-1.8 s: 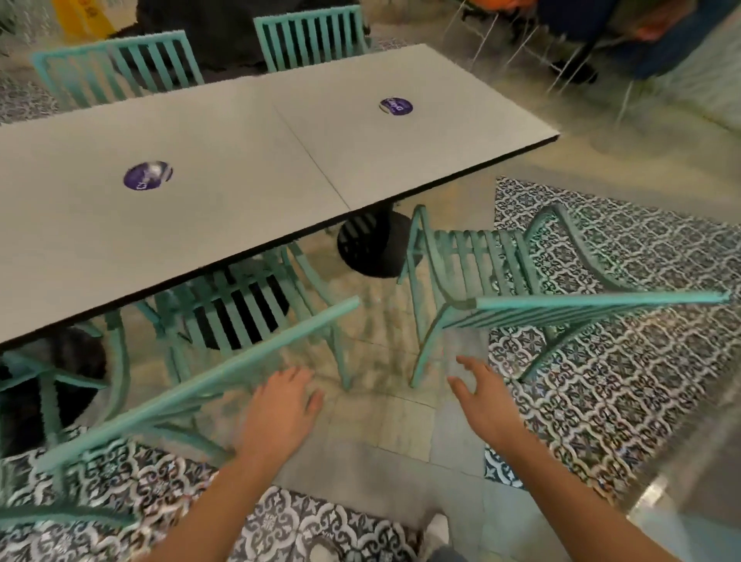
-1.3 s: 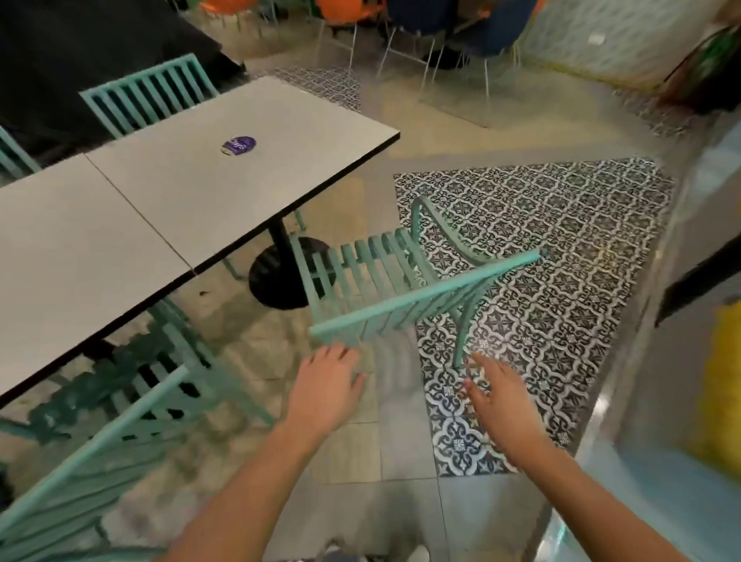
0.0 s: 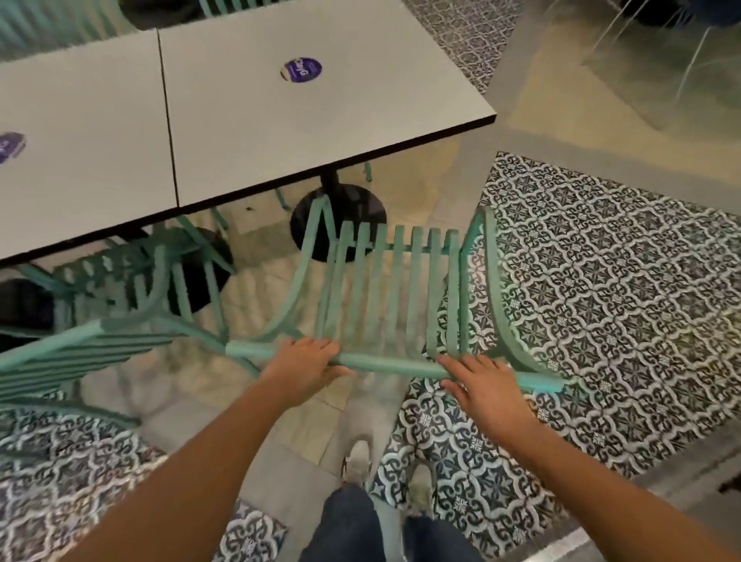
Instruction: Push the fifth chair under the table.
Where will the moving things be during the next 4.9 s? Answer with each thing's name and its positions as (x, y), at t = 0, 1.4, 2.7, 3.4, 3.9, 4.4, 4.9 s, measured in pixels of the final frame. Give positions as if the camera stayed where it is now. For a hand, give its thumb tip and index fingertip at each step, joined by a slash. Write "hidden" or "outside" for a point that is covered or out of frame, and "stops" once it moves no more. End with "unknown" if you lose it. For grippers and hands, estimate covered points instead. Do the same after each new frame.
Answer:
mint green slatted armchair: (394, 301) (372, 304) (366, 303) (364, 285) (362, 267) (361, 256) (357, 253)
left hand: (352, 367)/(334, 354) (360, 371)/(343, 368) (304, 367)/(309, 381) (326, 329)/(322, 339) (330, 286)/(327, 297) (331, 265)/(328, 270) (320, 254)/(315, 264)
right hand: (441, 378)/(435, 355) (453, 361)/(440, 342) (495, 331)/(490, 324) (487, 268)/(488, 279) (480, 237)/(482, 235) (473, 208)/(475, 223) (465, 207)/(462, 212)

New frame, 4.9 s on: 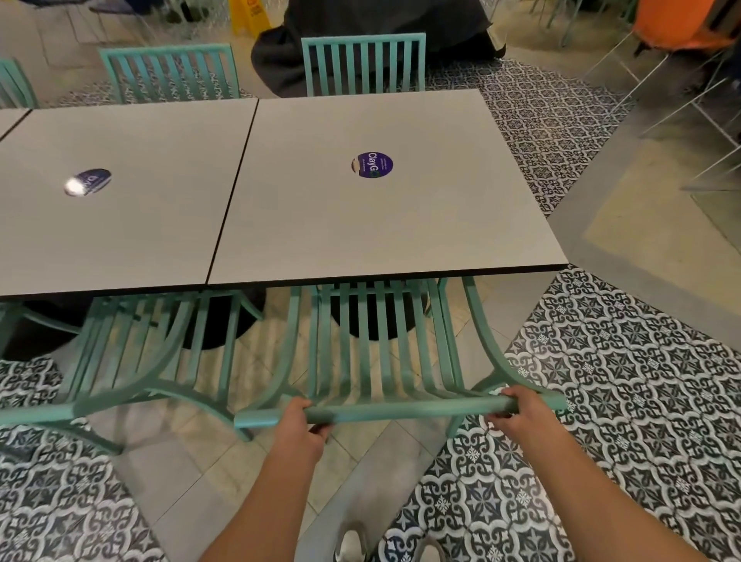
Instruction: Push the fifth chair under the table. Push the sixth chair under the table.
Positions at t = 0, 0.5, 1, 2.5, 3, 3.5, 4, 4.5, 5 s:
left hand: (318, 400)/(312, 405) (321, 389)/(311, 397) (326, 385)/(317, 391) (294, 391)/(288, 395) (294, 389)/(286, 394) (296, 390)/(289, 395) (282, 389)/(285, 399) (153, 482)/(167, 482) outside
right hand: (503, 392)/(498, 393) (495, 379)/(498, 380) (499, 374)/(504, 377) unknown

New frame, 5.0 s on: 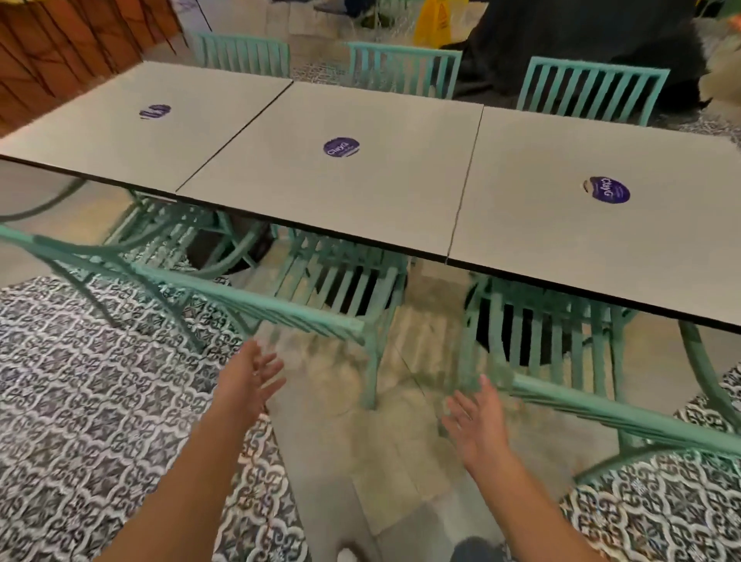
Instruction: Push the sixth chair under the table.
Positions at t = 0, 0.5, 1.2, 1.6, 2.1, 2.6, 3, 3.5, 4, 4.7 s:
mint green slatted armchair: (324, 295) (324, 295) (313, 303) (311, 300) (309, 299) (312, 300) stops
left hand: (259, 343)/(269, 349) (173, 275)/(179, 279) (183, 271)/(183, 275) (180, 272)/(179, 275) (172, 275)/(169, 280) (162, 275)/(170, 282) (157, 273)/(166, 278) (160, 275)/(164, 281) (168, 274)/(170, 283) (97, 278)/(112, 293)
right hand: (479, 376)/(469, 386) (334, 301)/(335, 309) (336, 308)/(332, 312) (333, 307)/(334, 317) (331, 313)/(341, 329) (343, 315)/(352, 331) (339, 317)/(348, 335) (343, 322)/(351, 338) (344, 317)/(352, 336) (312, 346)/(315, 354)

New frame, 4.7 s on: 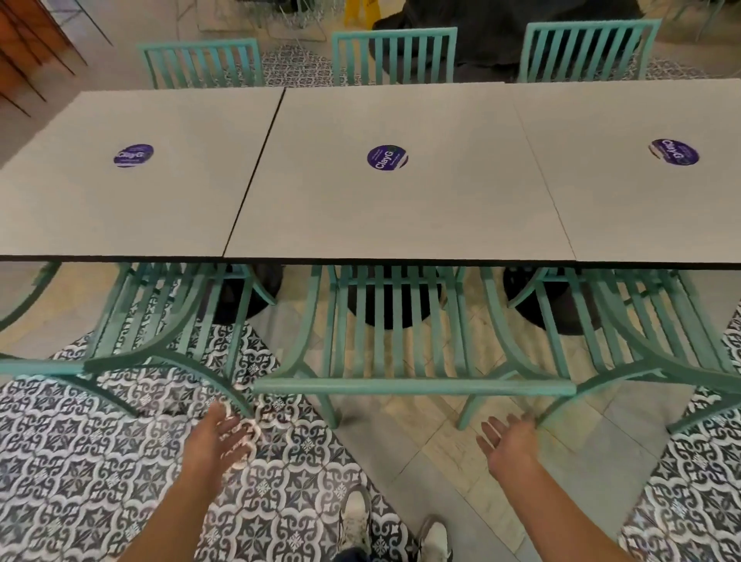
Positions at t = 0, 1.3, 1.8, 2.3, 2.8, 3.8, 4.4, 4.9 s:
mint green slatted armchair: (145, 319) (145, 319) (139, 328) (127, 331) (137, 331) (143, 332) (148, 334) (148, 336)
left hand: (218, 402)/(229, 411) outside outside outside outside outside outside outside
right hand: (518, 411)/(503, 413) (61, 348)/(89, 360) (67, 350)/(96, 357) (54, 353)/(83, 361) (65, 363)/(74, 370) (76, 371)/(77, 374) (73, 354)/(82, 369) (71, 372)/(68, 374)

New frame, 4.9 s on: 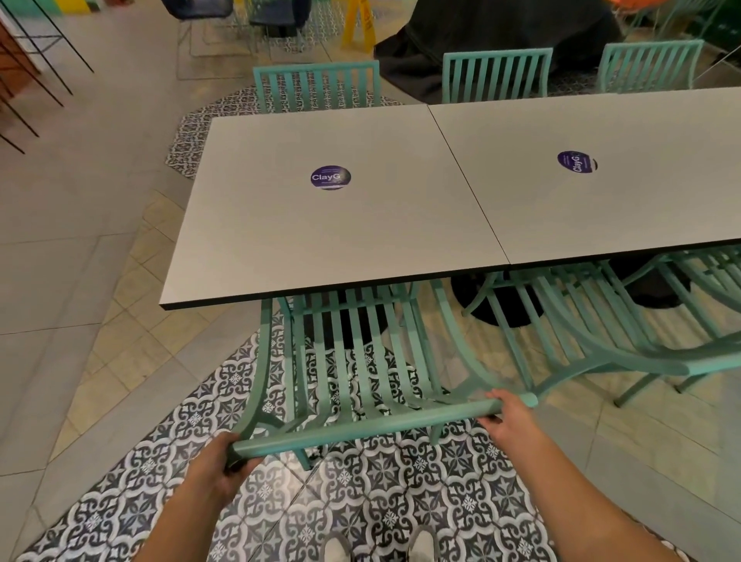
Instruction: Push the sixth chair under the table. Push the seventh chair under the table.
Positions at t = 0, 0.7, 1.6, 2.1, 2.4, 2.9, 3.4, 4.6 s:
mint green slatted armchair: (361, 365) outside stops
left hand: (244, 435)/(249, 440) (244, 416)/(228, 401) outside outside outside (104, 5)/(109, 8) outside/(225, 1) (338, 51)/(344, 57)
right hand: (483, 395)/(486, 396) (407, 377)/(412, 343) (54, 217)/(73, 204) (41, 109)/(54, 103) (69, 67)/(85, 67) (155, 35)/(166, 40) (238, 24)/(250, 33) (303, 54)/(304, 62)

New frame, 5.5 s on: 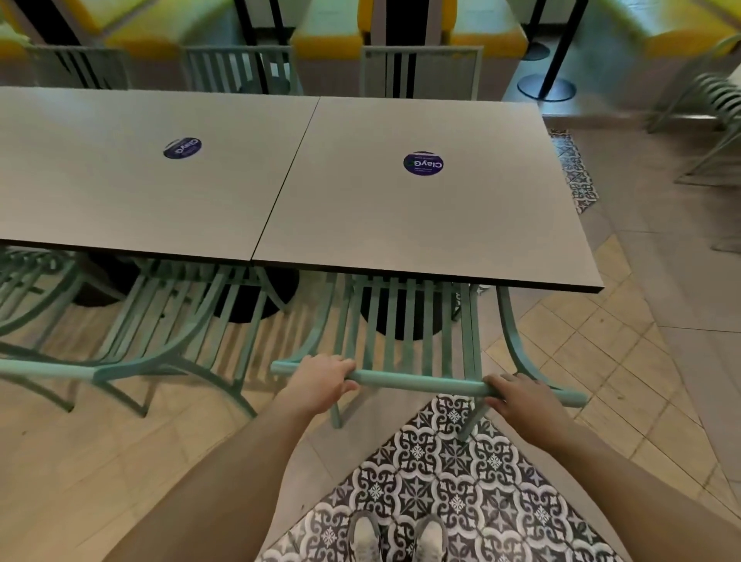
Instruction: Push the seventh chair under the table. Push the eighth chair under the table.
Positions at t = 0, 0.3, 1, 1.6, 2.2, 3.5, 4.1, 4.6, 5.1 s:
left hand: (358, 377)/(351, 372) (363, 382)/(356, 374) (358, 389)/(353, 382) (366, 389)/(361, 382) (368, 391)/(361, 384) (368, 393)/(366, 385) (365, 394)/(359, 384) (318, 353)/(313, 339) outside
right hand: (482, 394)/(479, 382) (487, 398)/(483, 386) (482, 404)/(480, 391) (492, 407)/(488, 393) (494, 407)/(490, 395) (495, 409)/(492, 393) (493, 410)/(490, 394) (400, 377)/(410, 348) (96, 361)/(122, 351)

